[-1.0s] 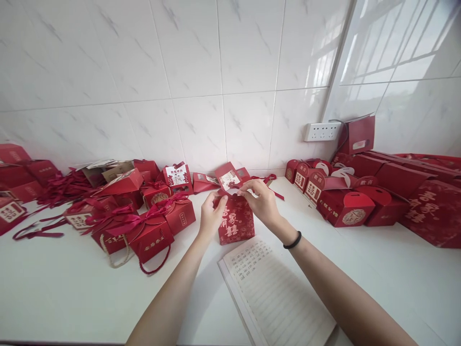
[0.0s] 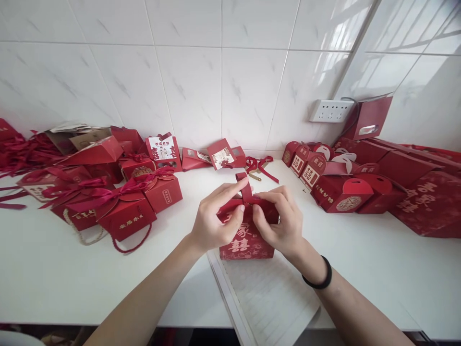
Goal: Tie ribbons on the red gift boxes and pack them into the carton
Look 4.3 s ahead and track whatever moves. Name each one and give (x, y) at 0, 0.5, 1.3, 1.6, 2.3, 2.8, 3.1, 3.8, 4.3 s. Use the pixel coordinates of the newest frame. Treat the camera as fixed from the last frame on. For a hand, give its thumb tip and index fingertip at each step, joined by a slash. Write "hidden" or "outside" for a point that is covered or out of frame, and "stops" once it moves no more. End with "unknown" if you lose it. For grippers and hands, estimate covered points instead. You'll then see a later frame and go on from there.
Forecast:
left hand: (241, 205)/(254, 179) (243, 205)/(255, 180) (243, 204)/(250, 180) (242, 203)/(248, 184) (241, 204)/(247, 186) (246, 208)/(238, 175) (246, 205)/(242, 186) (243, 205)/(253, 200) (240, 210)/(246, 188)
right hand: (258, 204)/(257, 199) (254, 204)/(255, 202) (255, 201)/(252, 201) (252, 203)/(249, 203) (252, 200)/(251, 206) (247, 197)/(246, 200) (251, 194)/(252, 200) (256, 205)/(253, 193) (251, 204)/(250, 196)

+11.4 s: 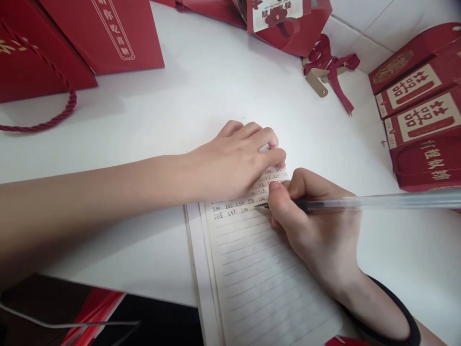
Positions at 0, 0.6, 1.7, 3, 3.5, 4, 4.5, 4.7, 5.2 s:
clear pen with black grip: (360, 203) (342, 205) (338, 205) outside (357, 146) (354, 146) (343, 153) (329, 166) (332, 173)
left hand: (262, 172)/(277, 172) (269, 178)/(278, 176) (272, 177)/(277, 176) (250, 162)/(267, 167) (248, 161)/(264, 163) (248, 159)/(265, 163) (251, 158)/(266, 162) (249, 159)/(266, 163) (244, 143)/(267, 143)
right hand: (272, 184)/(289, 219) (272, 186)/(284, 220) (278, 185)/(288, 220) (373, 146)/(352, 122) (310, 147)/(320, 115) (331, 140)/(320, 112) (324, 150)/(314, 116) (316, 157)/(300, 125) (308, 150)/(307, 120)

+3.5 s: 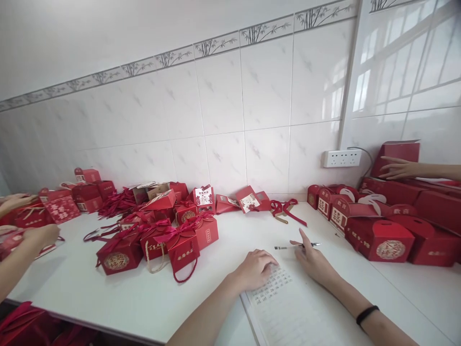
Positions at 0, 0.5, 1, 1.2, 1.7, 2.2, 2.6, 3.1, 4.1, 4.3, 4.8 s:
clear pen with black grip: (305, 244) (301, 245) (299, 249) (299, 257) (309, 260) (303, 265) stops
red gift box with ribbon and red cord handle: (183, 250) (183, 250) (183, 250) (183, 250) (183, 250) (183, 250) (185, 248) (188, 250) (210, 298) (214, 299) (218, 296)
left hand: (269, 267)/(279, 267) (269, 266)/(279, 267) (269, 265)/(279, 266) (269, 266)/(279, 267) (261, 257)/(270, 255) (181, 246)/(167, 231) (185, 251)/(164, 238) (184, 257)/(168, 239) (184, 277)/(186, 288) (182, 287)/(183, 298) (177, 302)/(176, 316)
right hand: (298, 251)/(292, 233) (301, 244)/(290, 233) (302, 250)/(289, 235) (300, 255)/(286, 241) (297, 252)/(289, 236) (304, 240)/(303, 240) (303, 246)/(302, 248) (304, 247)/(303, 248) (213, 258)/(223, 266) (214, 262)/(223, 272) (226, 260)/(236, 271)

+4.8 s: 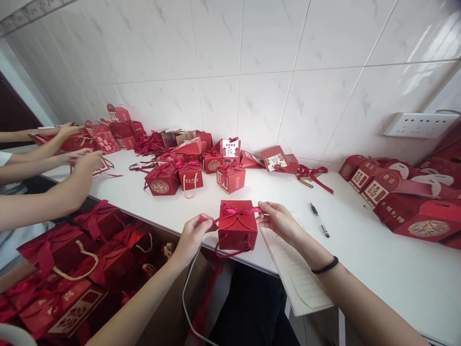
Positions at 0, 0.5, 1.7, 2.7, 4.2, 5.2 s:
left hand: (212, 221)/(210, 229) (242, 212)/(242, 211) (244, 211)/(239, 215) (245, 217)/(239, 216) (245, 214)/(240, 214) (243, 209)/(241, 211)
right hand: (254, 201)/(260, 211) (253, 210)/(250, 207) (238, 237)/(241, 254) (255, 206)/(253, 209) (246, 206)/(248, 211) (249, 200)/(247, 206)

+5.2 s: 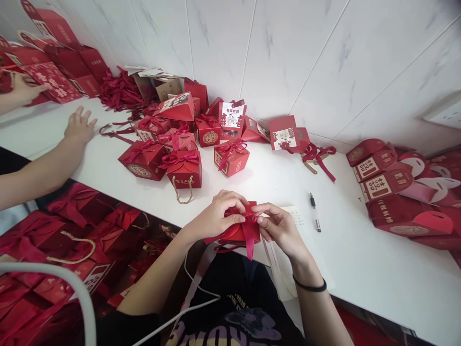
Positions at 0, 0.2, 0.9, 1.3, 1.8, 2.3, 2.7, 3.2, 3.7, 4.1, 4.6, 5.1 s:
left hand: (246, 217)/(243, 218) (244, 212)/(243, 213) (244, 218)/(245, 219) (245, 217)/(244, 218) (241, 214)/(240, 217) (248, 221)/(249, 217) (247, 214)/(247, 220) (231, 210)/(223, 221) (226, 210)/(222, 220) (228, 210)/(222, 221) (241, 216)/(240, 215) (243, 220)/(240, 221)
right hand: (256, 216)/(251, 213) (254, 218)/(249, 212) (254, 217)/(250, 213) (258, 214)/(253, 212) (255, 215)/(250, 213) (252, 216)/(248, 210) (262, 209)/(261, 207) (251, 216)/(262, 229) (260, 215)/(265, 226) (262, 212)/(264, 227) (233, 246)/(233, 238) (223, 241)/(216, 244)

